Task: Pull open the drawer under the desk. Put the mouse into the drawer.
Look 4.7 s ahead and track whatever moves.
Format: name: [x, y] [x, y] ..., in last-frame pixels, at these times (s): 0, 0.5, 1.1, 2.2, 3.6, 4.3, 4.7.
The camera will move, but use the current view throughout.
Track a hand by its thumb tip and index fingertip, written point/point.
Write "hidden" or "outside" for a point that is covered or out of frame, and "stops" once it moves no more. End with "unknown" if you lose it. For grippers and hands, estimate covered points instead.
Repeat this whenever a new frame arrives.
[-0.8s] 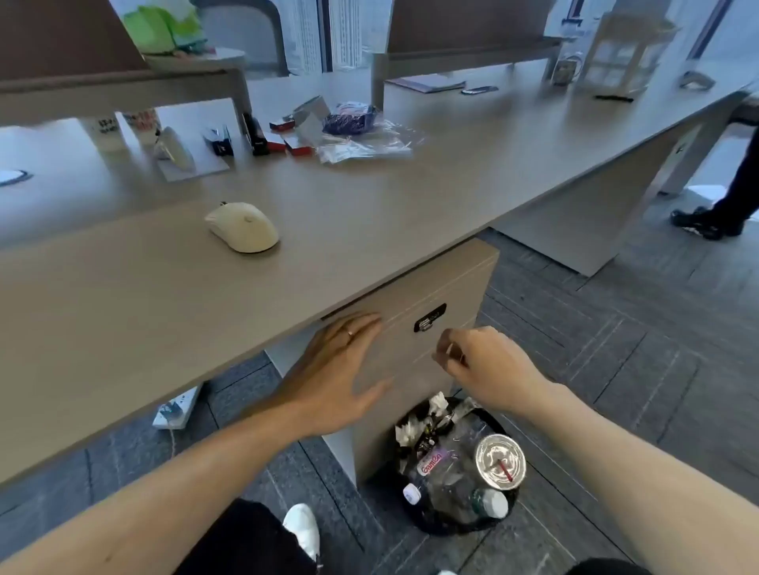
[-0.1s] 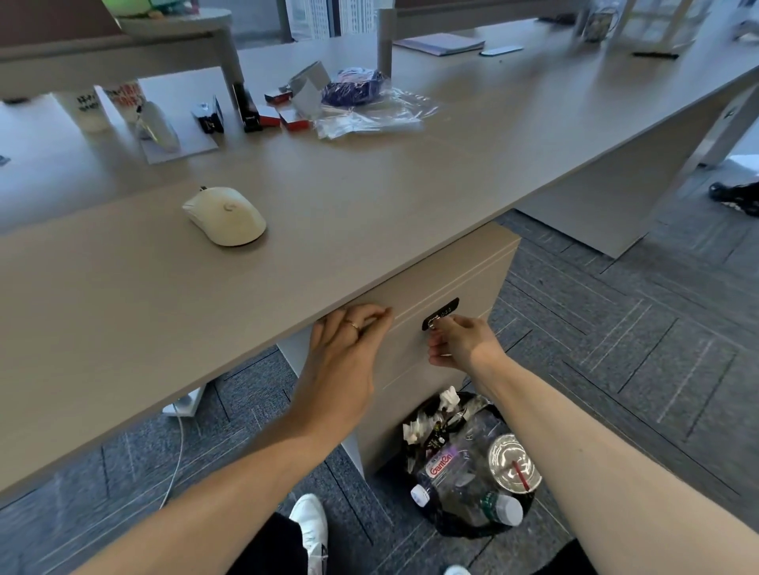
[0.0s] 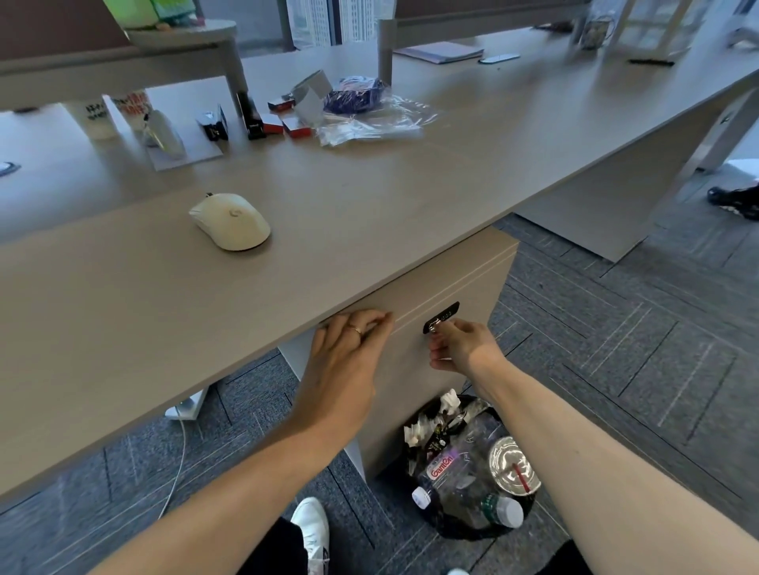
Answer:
light wooden drawer with black lock: [435, 322] [497, 383] [555, 439] [549, 436] stops
white computer mouse: [231, 222] [231, 222] [231, 222] [231, 222] [325, 238] [572, 318] [491, 344]
left hand: [351, 373]/[388, 315] [352, 378]/[392, 315] [364, 378]/[395, 317] [110, 279]/[102, 233] [116, 280]/[103, 245] [468, 390]/[457, 300] [426, 367]/[403, 297]
right hand: [439, 326]/[432, 333] [506, 384]/[498, 401] [573, 444]/[562, 461] [185, 240]/[203, 193] [340, 257]/[326, 223] [540, 334]/[535, 281] [491, 367]/[473, 334]

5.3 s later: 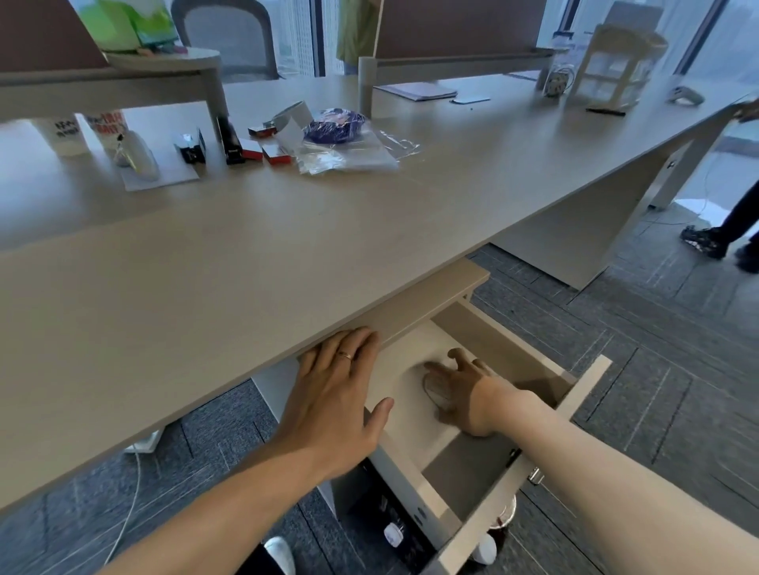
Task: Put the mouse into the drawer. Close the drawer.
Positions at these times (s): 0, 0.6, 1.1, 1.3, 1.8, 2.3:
light wooden drawer with black lock: [522, 468] [520, 472] [476, 426] [451, 401] [413, 361] [407, 355]
white computer mouse: [440, 389] [421, 397] [421, 397] [421, 397] hidden hidden
left hand: [393, 395]/[378, 331] [377, 395]/[368, 338] [354, 374]/[365, 345] [376, 392]/[365, 343] [346, 395]/[362, 346] [331, 392]/[361, 348]
right hand: [438, 412]/[424, 359] [560, 413]/[556, 400] [510, 380]/[528, 368] [481, 356]/[504, 351] [437, 331]/[456, 320] [429, 327]/[443, 312]

